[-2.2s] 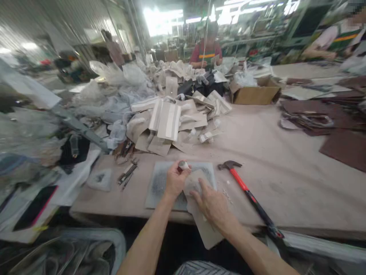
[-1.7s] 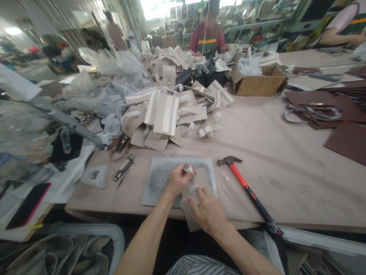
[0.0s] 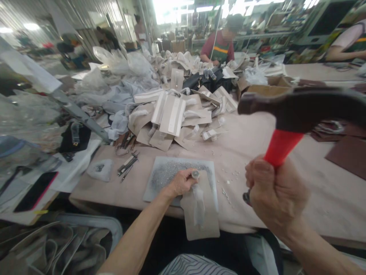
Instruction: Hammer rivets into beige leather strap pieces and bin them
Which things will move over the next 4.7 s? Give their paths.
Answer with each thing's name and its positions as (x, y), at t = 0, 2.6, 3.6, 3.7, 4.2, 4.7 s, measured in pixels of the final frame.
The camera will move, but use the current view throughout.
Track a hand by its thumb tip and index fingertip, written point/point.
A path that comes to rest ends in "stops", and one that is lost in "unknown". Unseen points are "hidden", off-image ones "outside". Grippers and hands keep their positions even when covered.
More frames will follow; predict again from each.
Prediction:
red and black claw hammer: (277, 153) hidden (239, 176) stops
cylindrical metal punch: (195, 176) hidden (159, 170) (165, 169) stops

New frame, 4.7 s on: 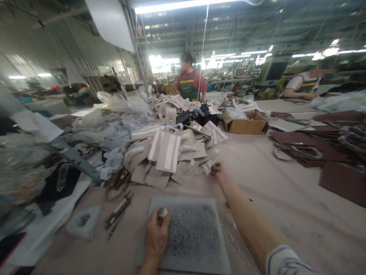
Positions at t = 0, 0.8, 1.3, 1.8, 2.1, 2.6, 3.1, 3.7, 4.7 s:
red and black claw hammer: (243, 216) (243, 216) (265, 238) (259, 253) (237, 240) (240, 247) (250, 232) (260, 247) (257, 248)
cylindrical metal punch: (162, 214) (182, 208) (186, 210) (192, 216) (191, 214) (193, 217) (191, 215) (177, 198) (194, 209)
beige leather panel with handle: (210, 166) (198, 256) (202, 263) (202, 263) (202, 263) (202, 263) (202, 263) (207, 255) (204, 259)
left hand: (170, 212)/(167, 211) (189, 213)/(187, 206) (193, 213)/(190, 207) (195, 220)/(196, 214) (195, 220)/(196, 218) (195, 221)/(197, 218) (196, 222)/(196, 217) (186, 202)/(182, 196) (198, 215)/(199, 211)
right hand: (215, 156)/(212, 159) outside/(196, 245) (253, 230)/(258, 221) (245, 235)/(251, 243) (231, 236)/(238, 247) (232, 240)/(237, 248) (235, 238)/(226, 222) (198, 241)/(198, 223) (248, 240)/(252, 244)

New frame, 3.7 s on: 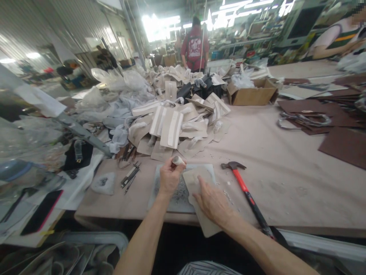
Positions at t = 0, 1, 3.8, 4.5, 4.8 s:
red and black claw hammer: (247, 195) (246, 198) (238, 172) stops
cylindrical metal punch: (177, 161) (193, 171) (168, 176) (173, 175) (168, 174)
beige leather panel with handle: (171, 128) (171, 128) (171, 128) (175, 123) (193, 151)
left hand: (185, 163)/(181, 160) (197, 175)/(197, 173) (179, 172)/(178, 172) (178, 172)/(178, 173) (173, 173)/(171, 170)
right hand: (196, 192)/(197, 181) (240, 193)/(243, 195) (182, 155)/(183, 154) (162, 133)/(167, 129) (193, 152)/(192, 150)

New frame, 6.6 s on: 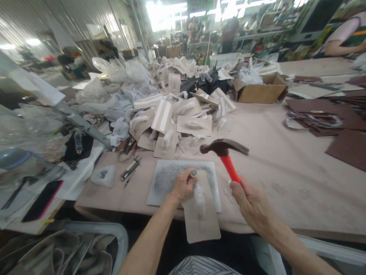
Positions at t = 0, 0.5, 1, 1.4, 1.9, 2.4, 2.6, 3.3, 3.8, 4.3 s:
red and black claw hammer: (238, 185) (228, 192) (247, 192) (250, 194) (250, 194) (250, 194) (250, 194) (248, 194) (242, 175) (234, 184)
cylindrical metal punch: (193, 175) (193, 175) (192, 174) (183, 166) (188, 168) (196, 167) (192, 166) (191, 169) (195, 171) (195, 174)
left hand: (194, 179)/(197, 176) (194, 179)/(197, 176) (195, 180)/(196, 175) (190, 168)/(187, 167) (195, 172)/(192, 167) (201, 170)/(200, 166) (198, 168)/(196, 164) (197, 172)/(196, 170) (197, 177)/(199, 176) (197, 179)/(199, 176)
right hand: (229, 183)/(232, 193) (223, 186)/(228, 193) (240, 187)/(241, 183) (197, 201)/(193, 198) (195, 190)/(200, 182) (196, 194)/(204, 181) (193, 194)/(196, 184) (244, 193)/(248, 192) (233, 176)/(237, 185) (231, 180)/(234, 188)

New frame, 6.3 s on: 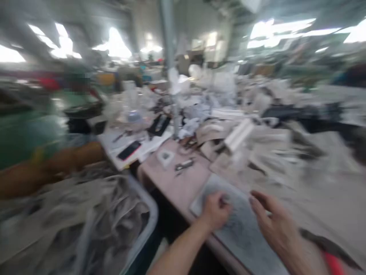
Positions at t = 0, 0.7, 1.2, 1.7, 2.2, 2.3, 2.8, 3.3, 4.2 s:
red and black claw hammer: (337, 266) (337, 266) (337, 266) (337, 266) outside outside outside outside outside
cylindrical metal punch: (225, 200) (228, 202) (236, 200) (260, 213) (263, 215) (264, 216) (269, 224) (268, 224) (248, 185)
beige leather panel with handle: hidden (284, 169) (265, 265) (264, 273) (264, 273) (264, 273) (264, 273) (264, 273) (273, 267)
left hand: (223, 202)/(223, 201) (237, 207)/(233, 204) (247, 209)/(243, 201) (271, 225)/(266, 217) (271, 227)/(269, 223) (272, 228)/(270, 225) (272, 233)/(273, 234) (272, 234)/(276, 233) (261, 197)/(254, 191)
right hand: (254, 202)/(252, 195) (281, 185)/(280, 185) (267, 252)/(263, 237) outside/(323, 268) outside outside outside outside (284, 259)/(281, 253)

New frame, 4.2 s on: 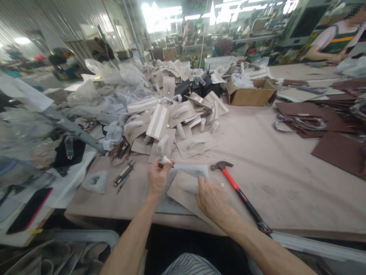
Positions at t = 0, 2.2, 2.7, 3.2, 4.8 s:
red and black claw hammer: (239, 191) (228, 198) (231, 189) (233, 180) (233, 180)
cylindrical metal punch: (164, 160) (190, 177) (179, 175) (169, 173) (170, 176)
beige leather panel with handle: (197, 200) (196, 212) (193, 209) (190, 206) hidden
beige leather panel with handle: (196, 145) (196, 145) (196, 145) (196, 145) (186, 146)
left hand: (173, 164)/(171, 161) (195, 179)/(196, 177) unknown
right hand: (199, 191)/(199, 188) (222, 200)/(221, 203) unknown

